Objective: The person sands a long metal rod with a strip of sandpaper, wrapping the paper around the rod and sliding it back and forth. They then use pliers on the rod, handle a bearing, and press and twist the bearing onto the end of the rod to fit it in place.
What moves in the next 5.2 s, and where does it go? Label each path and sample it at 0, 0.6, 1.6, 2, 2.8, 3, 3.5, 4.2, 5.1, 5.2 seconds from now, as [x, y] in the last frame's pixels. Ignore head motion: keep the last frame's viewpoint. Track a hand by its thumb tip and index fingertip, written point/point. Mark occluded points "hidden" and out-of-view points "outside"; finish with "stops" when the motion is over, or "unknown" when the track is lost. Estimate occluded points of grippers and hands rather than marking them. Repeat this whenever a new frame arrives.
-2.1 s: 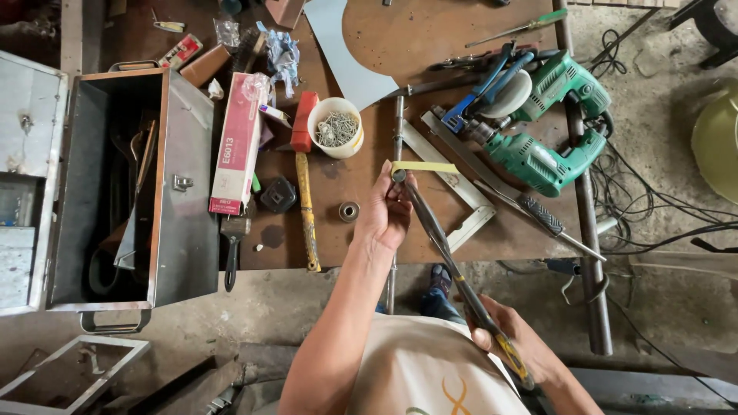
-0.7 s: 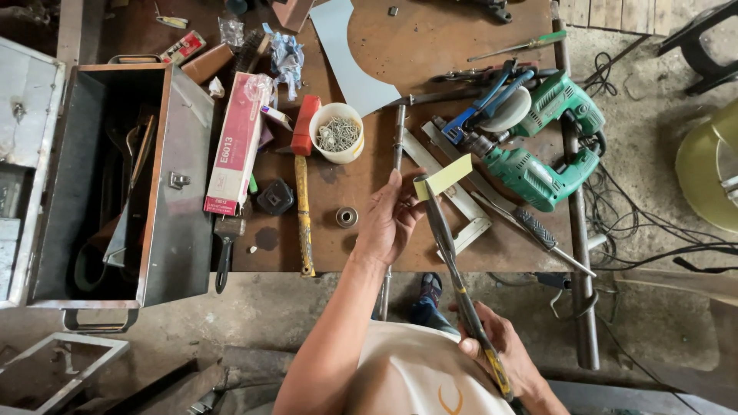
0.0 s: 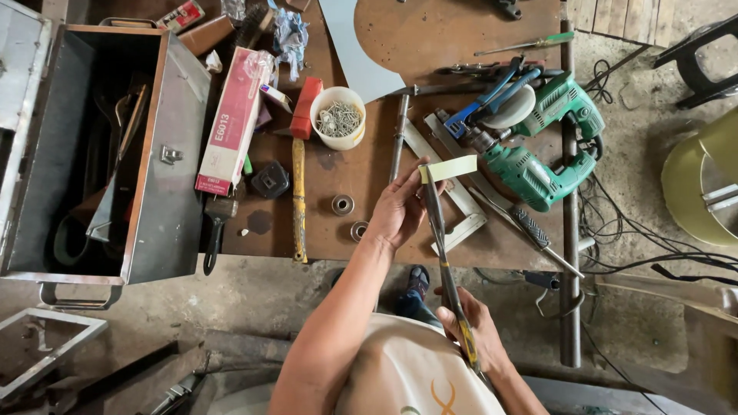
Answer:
large scissors with grey and yellow handles: [447, 277] [445, 274] [447, 279] [447, 281] [445, 277] [440, 276] [445, 265] [473, 194] [463, 199] [463, 199]
flat yellow strip: [449, 168] [448, 170] [448, 174] [450, 176] [445, 186] [437, 189] [408, 181] stops
small curled yellow strip: hidden hidden hidden hidden hidden hidden [385, 199] hidden [379, 305] [379, 298]
left hand: [413, 172]/[426, 160] [411, 174]/[424, 163] [411, 177]/[425, 167] [413, 179]/[426, 170] [411, 188]/[421, 186] [404, 193]/[413, 193] [380, 194]/[387, 192] [359, 283]/[363, 278] [372, 298]/[378, 299] [372, 293]/[377, 292]
right hand: [437, 309]/[436, 297] [436, 310]/[435, 296] [433, 309]/[438, 304] [434, 311]/[438, 307] [435, 309]/[439, 312] [433, 304]/[436, 311] [447, 296]/[450, 299] [482, 240]/[493, 221] [389, 302]/[382, 297] [388, 294]/[381, 292]

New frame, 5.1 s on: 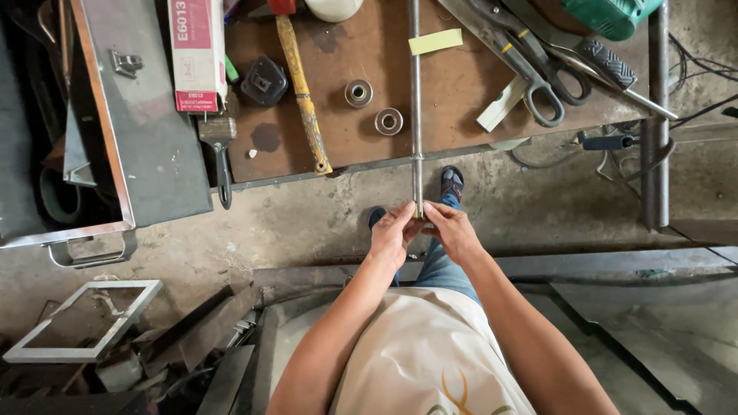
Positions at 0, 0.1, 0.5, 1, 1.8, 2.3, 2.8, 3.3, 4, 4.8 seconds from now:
small curled yellow strip: [417, 212] [416, 203] [416, 194] [415, 190] [414, 198] [433, 233] [439, 216] [385, 216] [402, 218] [410, 216]
flat metal file with black patterned handle: [565, 32] [565, 32] [565, 32] [565, 32] [565, 32] [565, 32] [565, 32] [565, 32] [544, 20] [447, 258]
left hand: [409, 205]/[415, 205] [407, 199]/[413, 198] [405, 193]/[409, 191] [406, 191]/[407, 191] [408, 198]/[411, 201] [430, 243]/[426, 225] [436, 225]/[432, 207] [380, 217]/[377, 208] [409, 225]/[407, 216] [408, 212]/[411, 204]
right hand: [429, 206]/[419, 203] [426, 198]/[416, 198] [427, 190]/[416, 189] [423, 187]/[417, 187] [421, 198]/[414, 201] [441, 244]/[430, 230] [450, 225]/[442, 207] [539, 66]/[544, 60] [573, 79]/[600, 66] [441, 311]/[447, 329]

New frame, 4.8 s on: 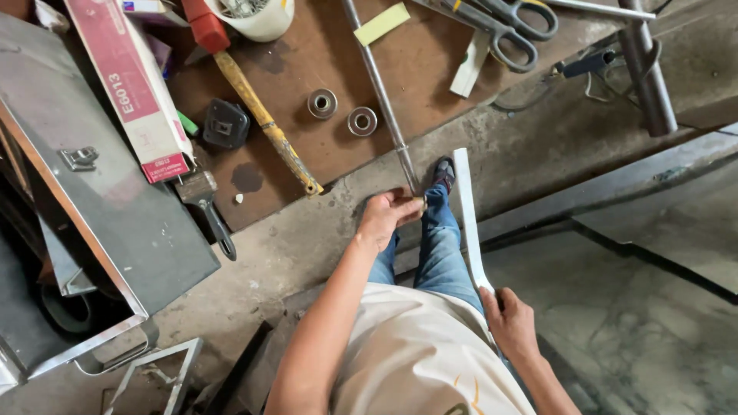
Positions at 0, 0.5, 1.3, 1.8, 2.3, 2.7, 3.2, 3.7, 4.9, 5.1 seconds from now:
small curled yellow strip: [421, 204] [409, 171] [413, 167] [417, 165] [417, 167] [418, 166] [418, 164] [413, 167] [416, 162] [417, 170]
flat metal file with black patterned handle: [472, 236] [446, 242] [444, 232] [453, 228] [450, 228] [441, 232] [449, 225] [443, 227] [452, 225] [446, 229]
left hand: [418, 201]/[418, 192] [401, 172]/[407, 170] [406, 167]/[411, 159] [408, 166]/[415, 159] [405, 166]/[415, 156] [406, 166]/[414, 157] [408, 168]/[424, 166] [408, 168]/[421, 171] [407, 166]/[415, 157] [409, 169]/[416, 160]
right hand: [481, 290]/[492, 305] [458, 291]/[469, 304] [456, 284]/[469, 296] [457, 284]/[472, 295] [459, 282]/[472, 293] [453, 280]/[470, 296] [456, 279]/[474, 294] [454, 278]/[470, 295] [459, 279]/[478, 297] [459, 280]/[477, 298]

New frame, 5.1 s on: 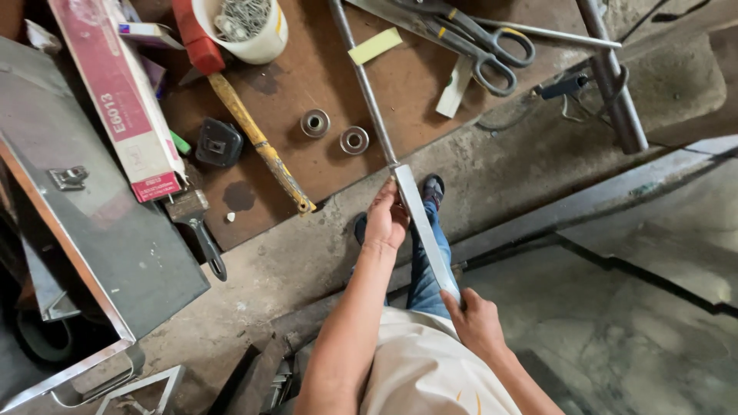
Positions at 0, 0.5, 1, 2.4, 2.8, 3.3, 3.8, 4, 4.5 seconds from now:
small curled yellow strip: [399, 185] [402, 206] [406, 227] [373, 138] [398, 129] [407, 133] [413, 131] hidden hidden
flat metal file with black patterned handle: [429, 242] [431, 234] outside outside stops
round steel ball bearing: [354, 141] [354, 141] [354, 141] [392, 120] [414, 113] [417, 125] [423, 123] [423, 121] [426, 108]
left hand: [390, 184]/[397, 175] [389, 185]/[398, 179] [399, 224]/[405, 225] [383, 153]/[368, 130] [406, 146]/[387, 122] [412, 158]/[400, 131] [416, 159]/[405, 139] [413, 151]/[406, 133] [455, 142]/[414, 76]
right hand: [443, 292]/[462, 310] [453, 283]/[472, 299] [470, 63]/[490, 57] [412, 123]/[374, 105] [444, 124]/[396, 93] [440, 131]/[404, 113] [450, 128]/[415, 118] [446, 125]/[415, 116] [446, 69]/[411, 109]

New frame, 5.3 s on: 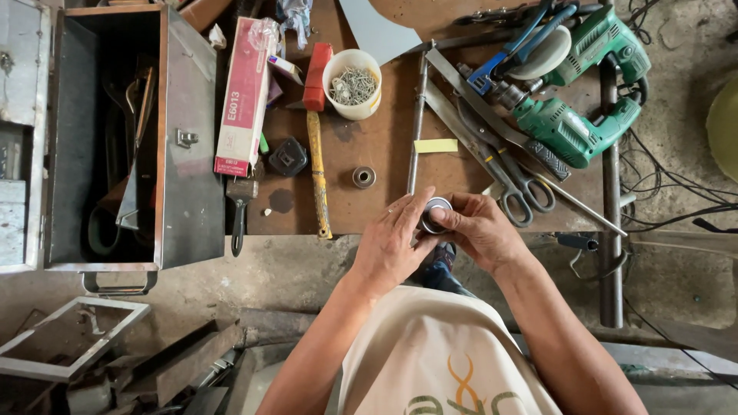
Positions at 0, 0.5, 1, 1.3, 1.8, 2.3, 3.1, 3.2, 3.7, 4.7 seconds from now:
long steel rod: [413, 165] [413, 165] [413, 165] [413, 165] [413, 165] [413, 165] [445, 182] [450, 166] [460, 46] [498, 4]
round steel ball bearing: [436, 216] [433, 218] [434, 218] [437, 220] [482, 199] [486, 214] [521, 201] [525, 181] outside outside
left hand: [435, 239]/[428, 185] [435, 240]/[427, 192] [441, 243]/[415, 182] [443, 239]/[429, 198] [381, 276]/[402, 256] [380, 255]/[378, 243] [459, 262]/[469, 249] [479, 234]/[487, 212] [505, 61]/[481, 45] [534, 9]/[503, 10]
right hand: [439, 210]/[425, 208] [436, 213]/[422, 207] [462, 201]/[422, 210] [463, 203]/[424, 211] [506, 191]/[472, 184] [508, 204]/[478, 198] [550, 194]/[515, 185] [561, 175]/[522, 164] outside outside

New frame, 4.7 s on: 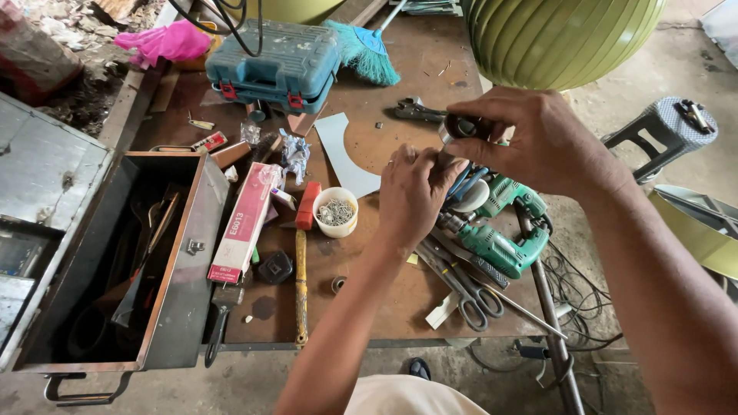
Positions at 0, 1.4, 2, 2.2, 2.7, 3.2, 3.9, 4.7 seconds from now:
long steel rod: [444, 159] hidden [395, 210] [395, 220] [402, 194] [397, 188] [408, 159] [403, 190]
round steel ball bearing: [461, 127] [418, 128] [412, 128] [417, 128] [415, 139] [407, 127] [411, 143] [420, 180]
left hand: [461, 163]/[443, 163] [403, 118]/[412, 135] [400, 118]/[410, 138] [401, 116]/[415, 132] [398, 124]/[412, 139] [391, 110]/[401, 115] [398, 134]/[406, 130] [402, 166]/[426, 172]
right hand: [455, 149]/[451, 111] [427, 119]/[418, 117] [421, 114]/[414, 112] [427, 113]/[420, 111] [428, 119]/[421, 118] [420, 116]/[411, 107] [423, 138]/[415, 133] [480, 231]/[475, 236]

